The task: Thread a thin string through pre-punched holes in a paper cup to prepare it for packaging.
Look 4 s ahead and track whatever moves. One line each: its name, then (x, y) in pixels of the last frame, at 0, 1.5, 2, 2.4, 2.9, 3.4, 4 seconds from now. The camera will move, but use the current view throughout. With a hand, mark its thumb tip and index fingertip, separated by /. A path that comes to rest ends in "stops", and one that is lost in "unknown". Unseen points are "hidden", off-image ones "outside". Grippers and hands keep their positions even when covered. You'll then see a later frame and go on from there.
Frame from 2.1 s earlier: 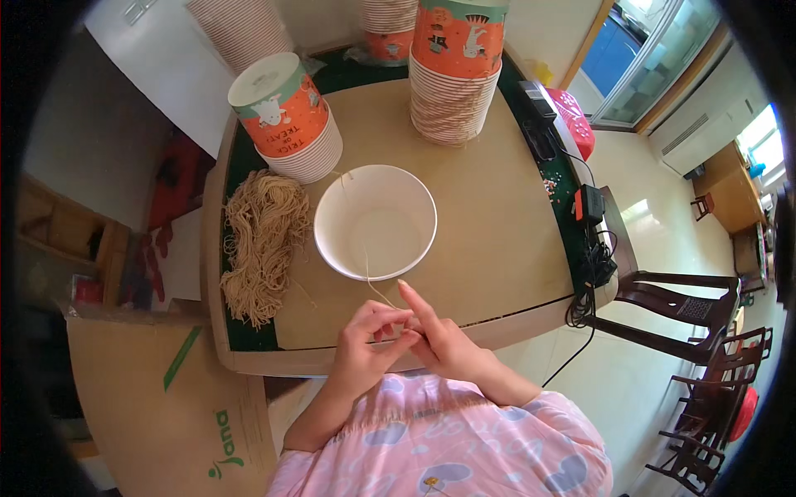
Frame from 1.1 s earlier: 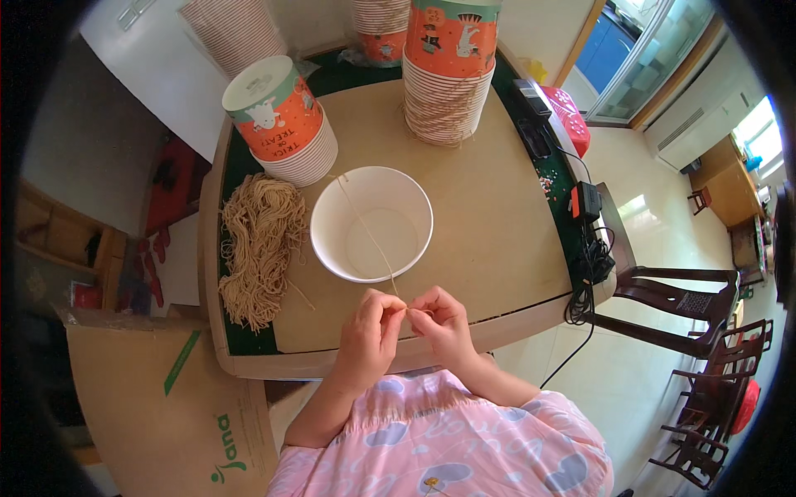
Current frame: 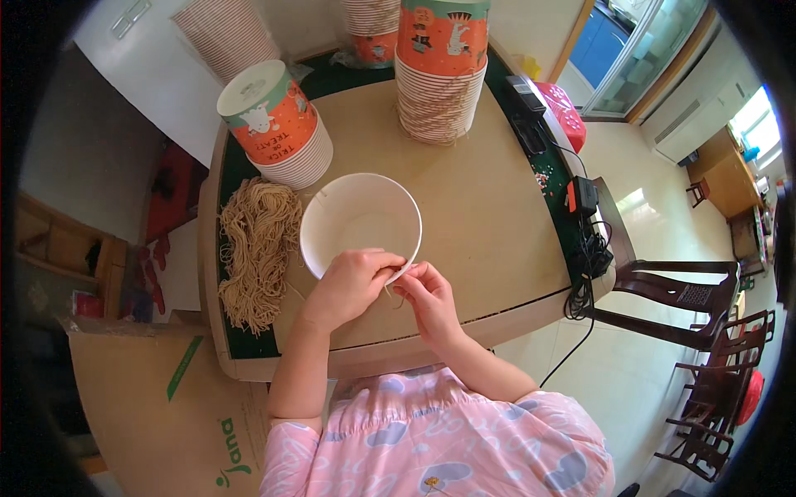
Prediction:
orange Halloween paper cup: (361, 229) (336, 250) (339, 249) (339, 252) (339, 252) (344, 255) (337, 287)
thin beige string: (396, 293) (397, 252) (397, 256) (397, 254) (392, 268) (390, 269) (401, 264)
left hand: (393, 270)/(401, 262) (403, 268)/(401, 239) (396, 261)/(391, 257) (394, 243)/(397, 245) (403, 248)/(401, 276) (399, 251)/(395, 278) (402, 262)/(401, 268)
right hand: (404, 276)/(407, 280) (406, 256)/(409, 243) (407, 260)/(407, 247) (408, 258)/(405, 251) (401, 272)/(399, 266) (396, 280)/(392, 276) (404, 278)/(404, 273)

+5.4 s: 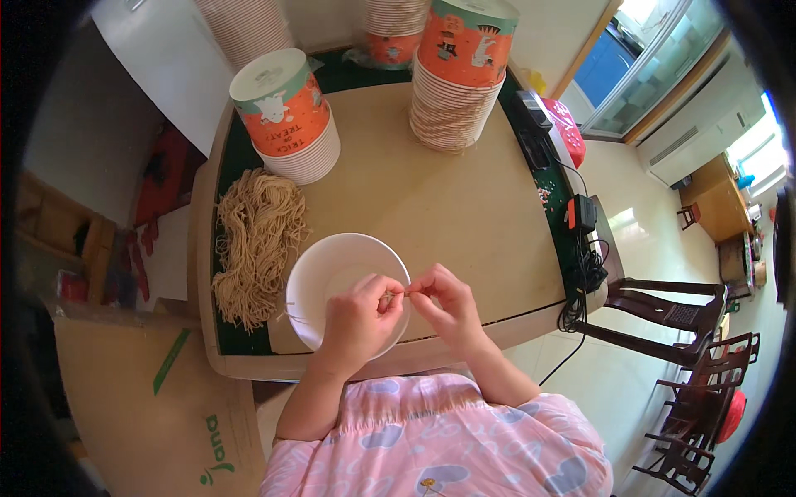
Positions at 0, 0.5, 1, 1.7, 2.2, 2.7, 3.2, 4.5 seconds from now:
orange Halloween paper cup: (348, 293) (348, 293) (347, 293) (344, 291) (344, 290) (347, 282) (351, 278) (355, 269)
thin beige string: (398, 294) (406, 290) (390, 289) (386, 291) (379, 286) (386, 286) (380, 287) (413, 289)
left hand: (399, 297)/(396, 293) (397, 295)/(396, 290) (384, 291)/(380, 289) (378, 288)/(375, 286) (373, 276)/(381, 277) (379, 281)/(378, 283) (371, 278)/(368, 278) (405, 296)/(410, 306)
right hand: (413, 295)/(412, 292) (412, 292)/(411, 290) (404, 300)/(401, 289) (394, 298)/(398, 289) (392, 295)/(391, 289) (392, 291)/(394, 284) (395, 291)/(397, 289) (418, 289)/(422, 280)

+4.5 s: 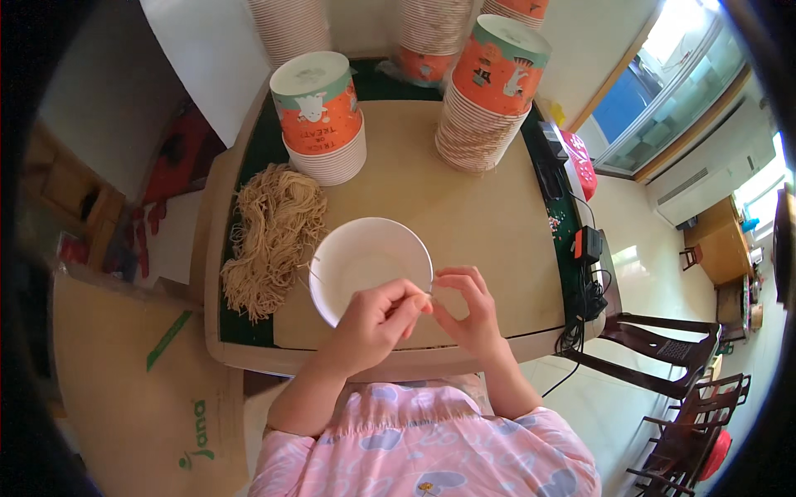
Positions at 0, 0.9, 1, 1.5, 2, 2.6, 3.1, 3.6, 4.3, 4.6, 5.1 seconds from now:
orange Halloween paper cup: (371, 272) (388, 284) (398, 292) outside (496, 59) stops
orange Halloween paper cup: (316, 103) (316, 103) (316, 103) (316, 103) (316, 103) (321, 106) (325, 110) (318, 69) (385, 213) (383, 226) (383, 226)
thin beige string: (428, 296) (347, 236) (370, 237) hidden hidden hidden hidden hidden hidden hidden hidden
thin beige string: hidden hidden hidden hidden hidden hidden hidden hidden hidden (305, 281) (326, 266)
left hand: (422, 301)/(424, 312) (353, 239)/(347, 238) (365, 248)/(361, 242) (339, 473)/(364, 468) (325, 403)/(332, 392) (290, 154)/(288, 151) (283, 146)/(285, 150) (265, 112)/(267, 115) (291, 293)/(289, 292) (304, 280)/(302, 278) (331, 287)/(330, 287)
right hand: (431, 298)/(436, 289) (414, 249)/(410, 240) (434, 237)/(426, 241) (613, 26)/(619, 21) (517, 78)/(509, 59) (388, 132)/(387, 130) (371, 127)/(371, 132) (368, 91)/(364, 96) (440, 252)/(434, 245) (366, 450)/(334, 436) (377, 490)/(353, 484)

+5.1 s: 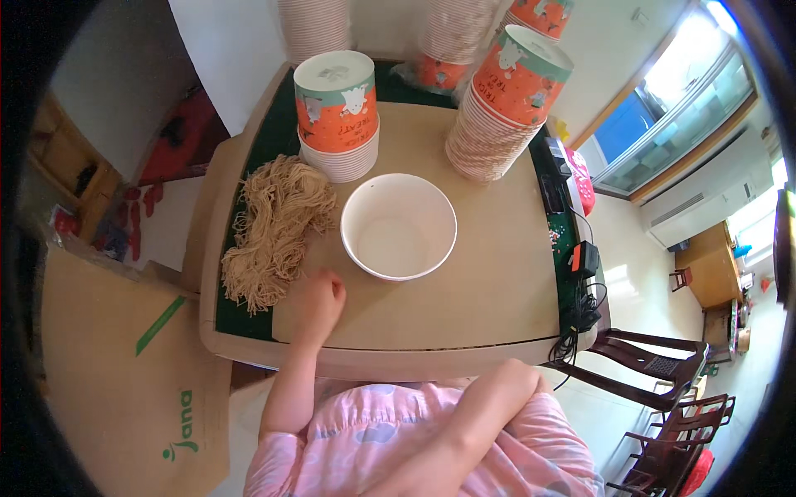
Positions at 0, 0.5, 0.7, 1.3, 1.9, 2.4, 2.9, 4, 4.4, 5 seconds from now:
thin beige string: (332, 263) (369, 319) (374, 321) (394, 356) (403, 350) (404, 352) (405, 351) (409, 350) (409, 347) (415, 338)
left hand: (336, 285)/(335, 285) (409, 383)/(406, 375) (410, 389)/(409, 382) (376, 359)/(374, 355) (404, 318)/(406, 316) (408, 319)/(406, 315) (407, 312)/(396, 323) (404, 258)/(411, 252) (412, 267)/(419, 262) (420, 269)/(419, 267)
right hand: (383, 488)/(360, 482) (382, 337)/(382, 333) (388, 324)/(385, 324) (472, 296)/(474, 272) (416, 330)/(415, 312) (412, 325)/(414, 324) (413, 322)/(415, 319) (420, 281)/(425, 279) (420, 280)/(425, 278) (427, 277)/(430, 271)

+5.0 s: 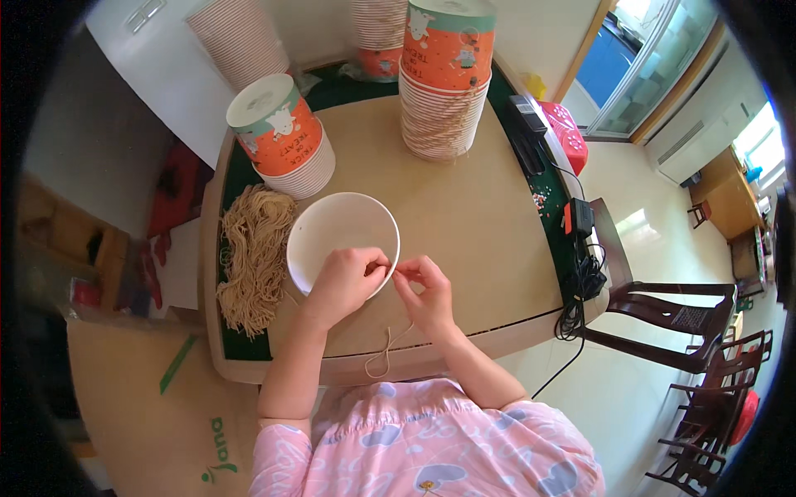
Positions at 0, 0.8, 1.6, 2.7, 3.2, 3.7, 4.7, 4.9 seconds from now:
thin beige string: (393, 338) (402, 329) (409, 326) (370, 324) (375, 322) stops
left hand: (384, 269)/(384, 267) (367, 269)/(369, 263) (376, 269)/(384, 260) (392, 276)/(387, 231) (372, 251)/(378, 239) (391, 249)/(387, 272) (392, 255)/(394, 260) (389, 261)/(392, 264)
right hand: (396, 274)/(399, 268) (422, 321)/(415, 320) (398, 277)/(406, 272) (385, 264)/(385, 242) (393, 259)/(392, 248) (388, 269)/(386, 262) (391, 273)/(390, 269) (400, 266)/(400, 263)

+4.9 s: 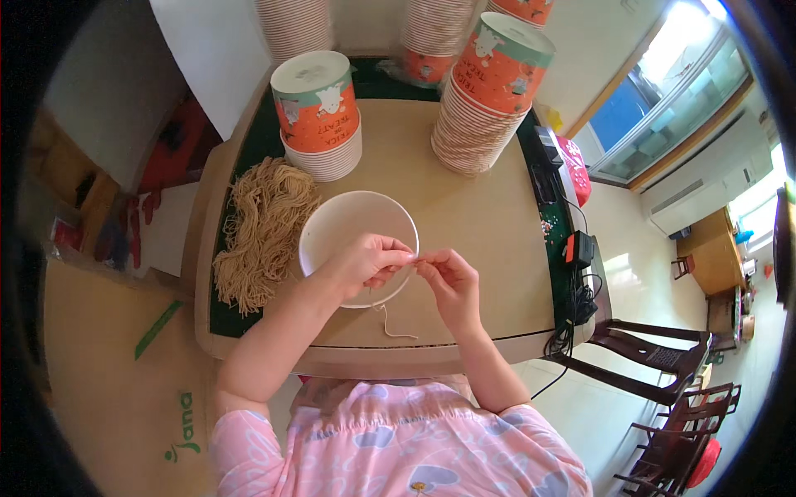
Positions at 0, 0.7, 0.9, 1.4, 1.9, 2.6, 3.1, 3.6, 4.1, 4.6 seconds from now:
left hand: (410, 257)/(411, 262) (401, 284)/(399, 282) (400, 282)/(396, 278) (395, 283)/(393, 277) (394, 284)/(395, 278) (395, 281)/(391, 280) (387, 274)/(385, 273) (383, 274)/(384, 271) (392, 287)/(392, 272) (382, 285)/(384, 270)
right hand: (419, 264)/(419, 262) (412, 274)/(427, 246) (408, 286)/(423, 250) (408, 287)/(420, 248) (407, 286)/(428, 240) (405, 287)/(423, 243) (401, 287)/(412, 248) (398, 290)/(407, 261) (402, 286)/(405, 280) (398, 284)/(400, 278)

